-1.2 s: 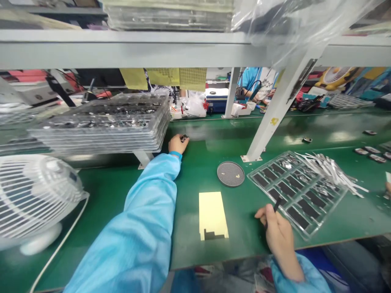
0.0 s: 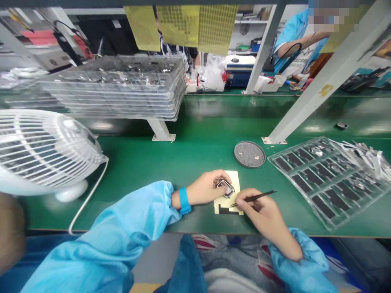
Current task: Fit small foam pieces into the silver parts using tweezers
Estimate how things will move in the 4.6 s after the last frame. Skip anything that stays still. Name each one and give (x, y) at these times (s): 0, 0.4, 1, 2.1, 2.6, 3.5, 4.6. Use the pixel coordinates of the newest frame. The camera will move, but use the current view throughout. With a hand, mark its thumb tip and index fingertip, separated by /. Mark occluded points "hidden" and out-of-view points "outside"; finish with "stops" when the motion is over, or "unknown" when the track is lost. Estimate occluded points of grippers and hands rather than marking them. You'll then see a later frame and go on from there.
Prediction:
black tweezers: (254, 198) (256, 199) (277, 194) (272, 201) (263, 202) (263, 198) (337, 222)
left hand: (227, 189)/(230, 184) (232, 187)/(233, 184) (232, 190)/(233, 185) (227, 192)/(235, 185) (224, 196)/(236, 187) (232, 198)/(237, 186) (228, 185)/(225, 178)
right hand: (237, 201)/(238, 203) (237, 203)/(238, 205) (256, 193)/(257, 193) (247, 197)/(248, 195) (241, 203)/(242, 198) (241, 195)/(242, 193) (320, 213)/(324, 212)

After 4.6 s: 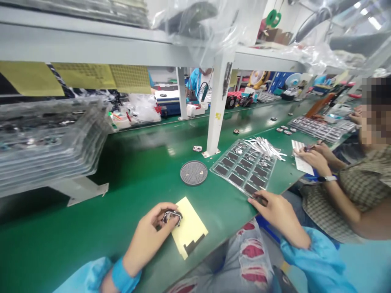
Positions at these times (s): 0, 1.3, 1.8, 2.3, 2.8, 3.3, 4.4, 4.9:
black tweezers: (260, 199) (265, 165) (264, 168) (206, 211) (207, 210) (204, 208) (203, 206) (200, 215)
silver watch case: (172, 218) (187, 226) (186, 223) (189, 217) (189, 218) (189, 218) (187, 219) (185, 220)
clear plastic tray of black pieces: (246, 168) (239, 171) (236, 172) (241, 171) stops
left hand: (178, 216)/(176, 209) (192, 216)/(191, 217) (186, 215)/(192, 210) (187, 233)/(191, 206) (193, 229)/(191, 207) (193, 227)/(192, 207) (188, 223)/(192, 215) (187, 223)/(192, 217)
right hand: (250, 199)/(254, 196) (257, 170)/(262, 170) (252, 173)/(256, 169) (194, 220)/(201, 215) (194, 217)/(202, 216) (193, 217)/(199, 211) (191, 216)/(194, 211) (192, 218)/(190, 219)

